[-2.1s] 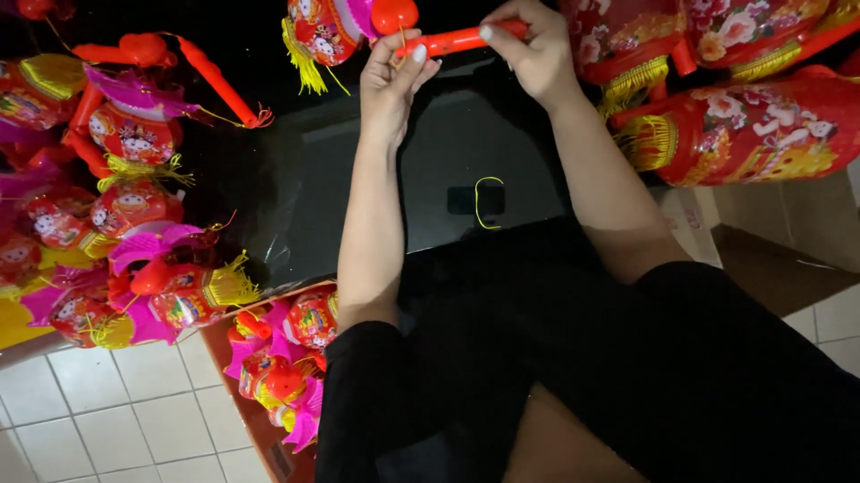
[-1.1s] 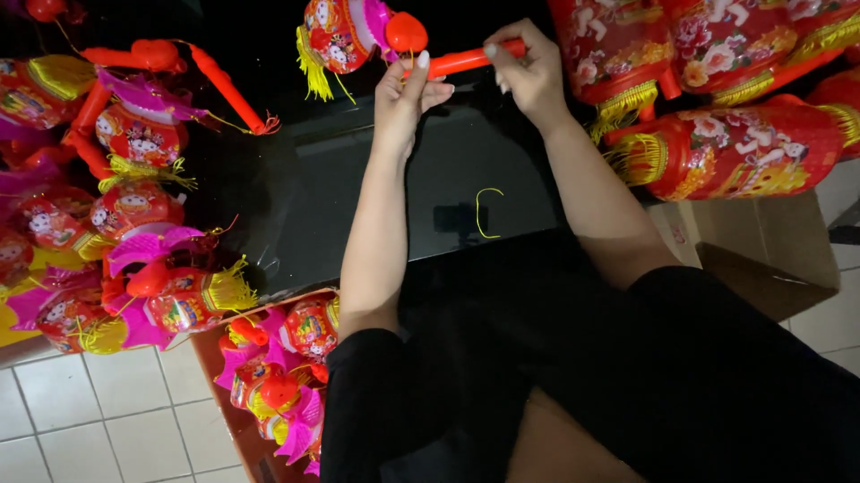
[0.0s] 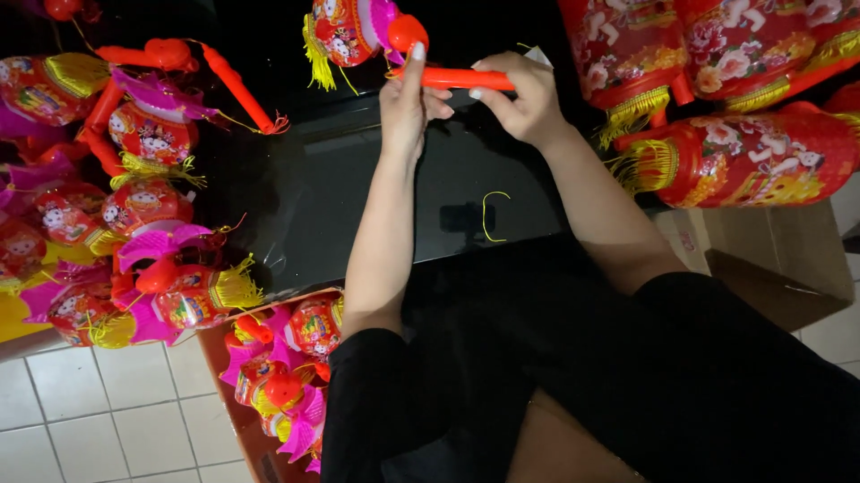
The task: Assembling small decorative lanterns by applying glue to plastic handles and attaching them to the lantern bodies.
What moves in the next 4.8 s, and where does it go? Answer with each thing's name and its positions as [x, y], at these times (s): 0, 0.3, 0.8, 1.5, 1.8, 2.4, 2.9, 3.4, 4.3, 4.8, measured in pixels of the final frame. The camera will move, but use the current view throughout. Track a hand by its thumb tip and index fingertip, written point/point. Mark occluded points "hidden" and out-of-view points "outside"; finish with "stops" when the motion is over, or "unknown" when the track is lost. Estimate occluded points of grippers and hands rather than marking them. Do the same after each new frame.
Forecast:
small red lantern with pink roof and yellow tassel: [349, 30] [338, 21] [332, 18] [336, 14] [339, 12] [336, 13] [341, 17] stops
red plastic handle tube: [464, 79] [460, 87] [440, 137] [499, 75] [453, 88] [497, 63] [511, 37] [453, 90] [452, 78] [465, 85]
pair of blue and white batteries: hidden hidden [411, 86] [436, 90] [434, 86] [471, 64] [447, 44] stops
left hand: [416, 51]/[444, 84] [397, 50]/[429, 65] [388, 61]/[415, 57] [404, 54]/[433, 58] [406, 61]/[437, 52] [411, 59]/[434, 67] [433, 61]/[439, 42] [398, 59]/[413, 45] [405, 57]/[417, 49] [424, 62]/[433, 44]
right hand: [475, 86]/[479, 67] [463, 97]/[468, 83] [434, 152]/[429, 130] [495, 30]/[488, 39] [433, 103]/[437, 72] [475, 57]/[479, 58] [522, 22]/[513, 6] [463, 103]/[464, 105] [470, 95]/[468, 91] [476, 96]/[478, 83]

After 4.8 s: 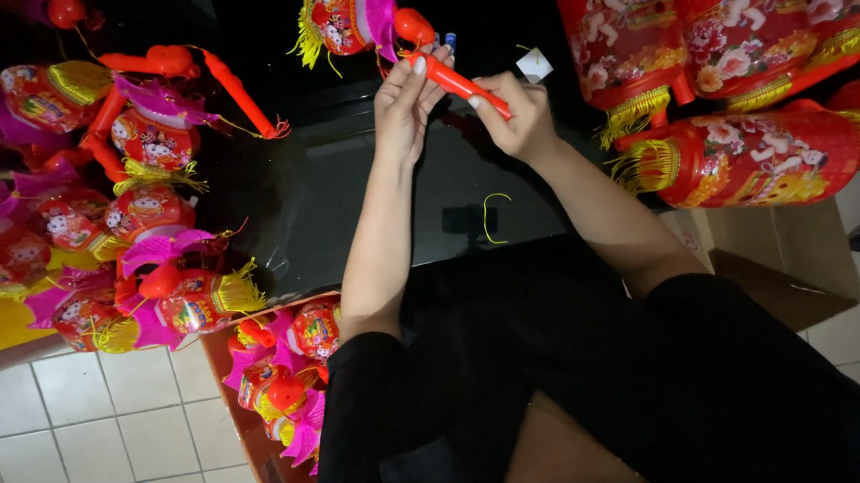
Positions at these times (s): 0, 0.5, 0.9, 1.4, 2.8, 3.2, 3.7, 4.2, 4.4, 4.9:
small red lantern with pink roof and yellow tassel: [345, 23] [346, 24] [346, 22] [349, 20] [355, 16] [355, 16] [368, 23] [368, 23] [372, 25] [378, 23]
red plastic handle tube: [464, 87] [466, 87] [460, 87] [455, 82] [464, 80] [471, 84] [480, 99] [477, 92] [479, 93] [476, 77]
left hand: [422, 65]/[431, 47] [428, 69]/[428, 49] [429, 66]/[421, 53] [435, 72]/[427, 48] [440, 72]/[431, 54] [442, 74]/[434, 60] [448, 83]/[440, 57] [451, 82]/[443, 55] [451, 82]/[443, 55] [430, 69]/[429, 60]
right hand: [474, 98]/[476, 84] [468, 102]/[471, 86] [466, 95]/[465, 88] [470, 91]/[467, 98] [471, 88]/[470, 92] [471, 92]/[475, 88] [483, 85]/[472, 108] [477, 97]/[471, 104] [480, 90]/[470, 107] [471, 88]/[476, 70]

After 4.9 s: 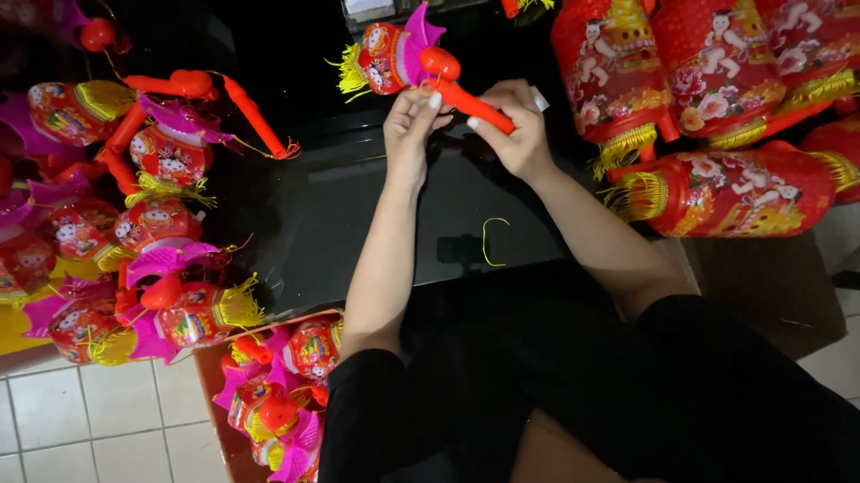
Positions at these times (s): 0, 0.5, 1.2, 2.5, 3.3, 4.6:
small red lantern with pink roof and yellow tassel: [390, 58] [451, 108] [477, 62] hidden hidden hidden
red plastic handle tube: [477, 109] [497, 99] [573, 60] hidden hidden hidden
small red lantern with pink roof, heart and handle: [171, 152] [171, 152] [171, 152] [171, 152] [156, 143] [282, 108]
left hand: [435, 99]/[435, 92] [390, 123]/[352, 92] [490, 83]/[448, 28] [235, 328]/[132, 341] [227, 119]/[210, 114] [87, 190]/[116, 229]
right hand: [473, 119]/[477, 102] [495, 115]/[484, 71] [585, 36]/[571, 23] [467, 144]/[463, 127] [501, 173]/[500, 154] [496, 165]/[495, 152]

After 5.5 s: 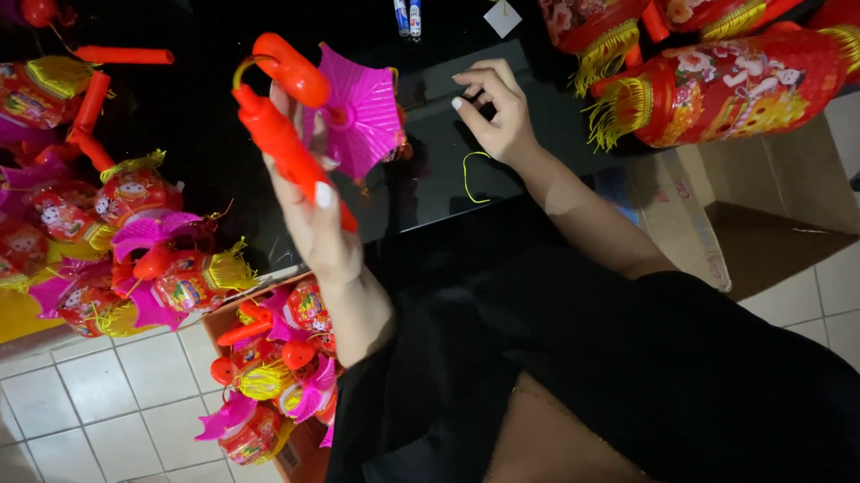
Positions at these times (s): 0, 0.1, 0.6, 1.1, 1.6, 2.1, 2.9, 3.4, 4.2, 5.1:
small red lantern with pink roof, heart and handle: [363, 114] [362, 111] [360, 99] [418, 105] [402, 126] [406, 98] [406, 99] [407, 99] [405, 98] [399, 97]
left hand: [327, 190]/[291, 123] [340, 184]/[284, 108] [437, 152]/[393, 97] [446, 145]/[414, 107] [361, 172]/[363, 71] [404, 117]/[399, 73] [407, 119]/[405, 76] [406, 118]/[405, 76] [402, 114]/[401, 72] [388, 103]/[395, 70]
right hand: [459, 100]/[455, 81] [459, 100]/[455, 81] [476, 136]/[448, 104] [470, 144]/[462, 111] [457, 74]/[427, 48] [436, 27]/[399, 17] [439, 28]/[401, 20] [438, 30]/[404, 20] [439, 28]/[403, 18] [433, 32]/[396, 25]

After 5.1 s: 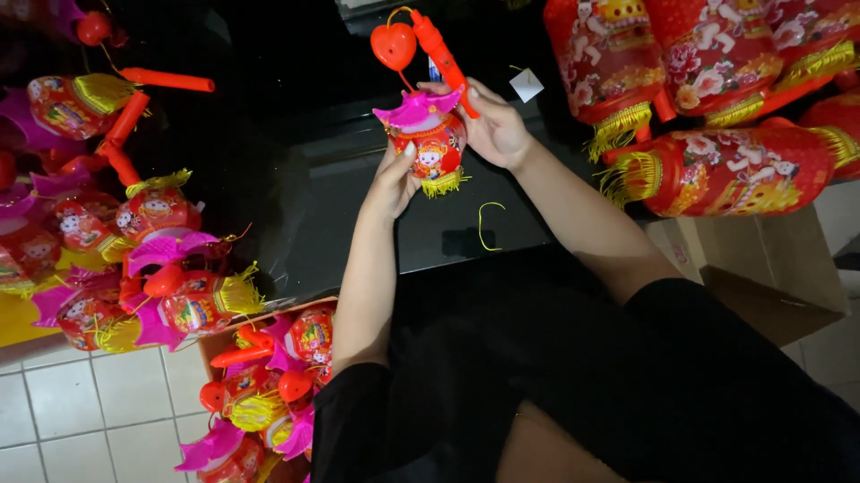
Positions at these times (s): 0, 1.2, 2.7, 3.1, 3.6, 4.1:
left hand: [414, 148]/[422, 117] [397, 135]/[413, 112] [387, 128]/[413, 117] stops

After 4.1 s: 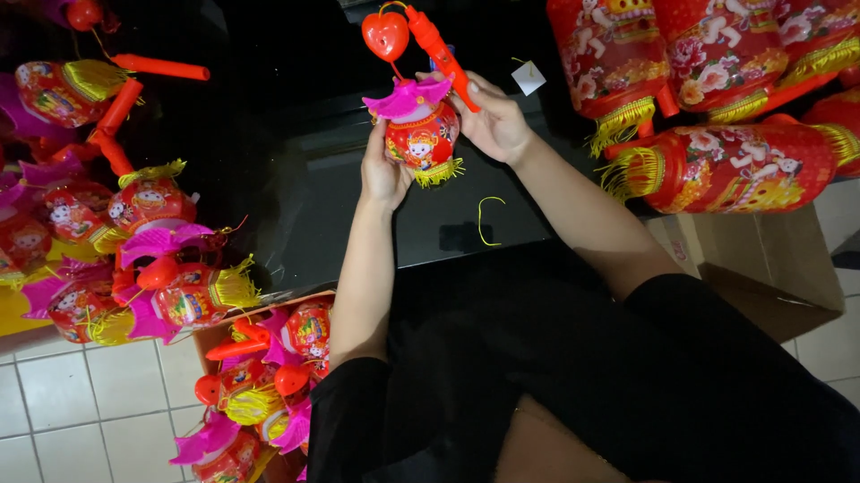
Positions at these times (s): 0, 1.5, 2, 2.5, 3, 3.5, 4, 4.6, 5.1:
small red lantern with pink roof, heart and handle: [421, 134] [421, 136] [421, 135] [418, 124] [409, 118] [412, 116] [411, 118] [407, 108] [406, 108]
left hand: [385, 120]/[414, 108] [377, 125]/[412, 100] [421, 155]/[413, 108] [423, 147]/[397, 104] [436, 149]/[394, 108] [438, 147]/[398, 105] [445, 153]/[393, 106] [438, 148]/[397, 109] [428, 152]/[399, 114]
right hand: [467, 87]/[433, 73] [467, 86]/[433, 75] [467, 85]/[432, 73] [473, 77]/[436, 61] [473, 80]/[443, 69] [480, 78]/[448, 69] stops

